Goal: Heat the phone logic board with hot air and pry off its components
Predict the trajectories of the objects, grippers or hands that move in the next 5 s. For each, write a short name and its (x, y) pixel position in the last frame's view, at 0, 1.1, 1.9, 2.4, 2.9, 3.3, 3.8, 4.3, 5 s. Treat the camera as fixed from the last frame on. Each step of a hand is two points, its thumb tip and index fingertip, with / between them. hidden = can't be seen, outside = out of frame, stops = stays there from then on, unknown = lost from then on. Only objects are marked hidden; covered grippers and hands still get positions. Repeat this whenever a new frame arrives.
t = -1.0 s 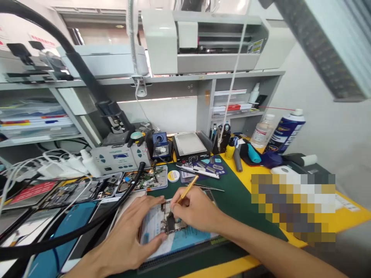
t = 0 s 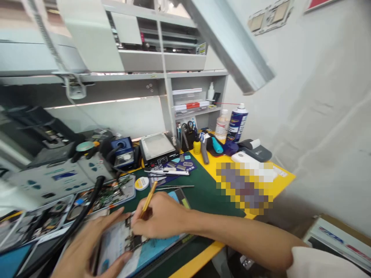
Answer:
gold-handled precision knife: (146, 205) (151, 197) (152, 195) (150, 198) (149, 201) (148, 203) (147, 205) (148, 204) (150, 199)
right hand: (136, 230)/(136, 230) (140, 223)/(141, 224) (140, 216)/(139, 220) (136, 219)/(137, 222) (133, 221)/(134, 225) (133, 224)/(132, 228) (133, 228)/(132, 232) (134, 227)/(134, 230) (141, 221)/(139, 227)

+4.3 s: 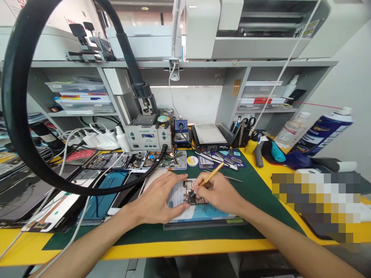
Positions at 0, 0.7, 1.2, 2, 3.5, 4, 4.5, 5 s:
gold-handled precision knife: (209, 178) (210, 174) (210, 174) (211, 173) (208, 175) (204, 171) (203, 171) (202, 174)
right hand: (196, 190)/(195, 191) (201, 188)/(199, 191) (200, 187)/(198, 190) (200, 183)/(199, 186) (194, 183)/(194, 187) (192, 177)/(200, 188) (192, 176)/(201, 188) (191, 180)/(202, 190)

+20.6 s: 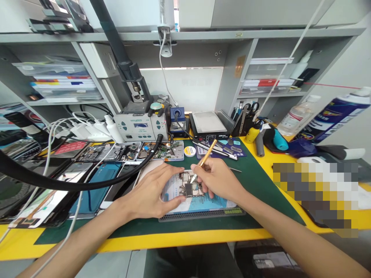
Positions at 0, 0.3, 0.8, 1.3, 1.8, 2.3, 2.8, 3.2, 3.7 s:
gold-handled precision knife: (204, 160) (204, 160) (203, 161) (201, 160) (201, 162) (200, 163) (199, 165) (199, 165) (202, 164)
right hand: (193, 166)/(200, 176) (192, 166)/(198, 176) (191, 167)/(198, 177) (189, 167)/(198, 178) (188, 167)/(198, 179) (187, 169)/(198, 180) (187, 171)/(199, 182) (188, 172)/(199, 182) (190, 172)/(200, 182)

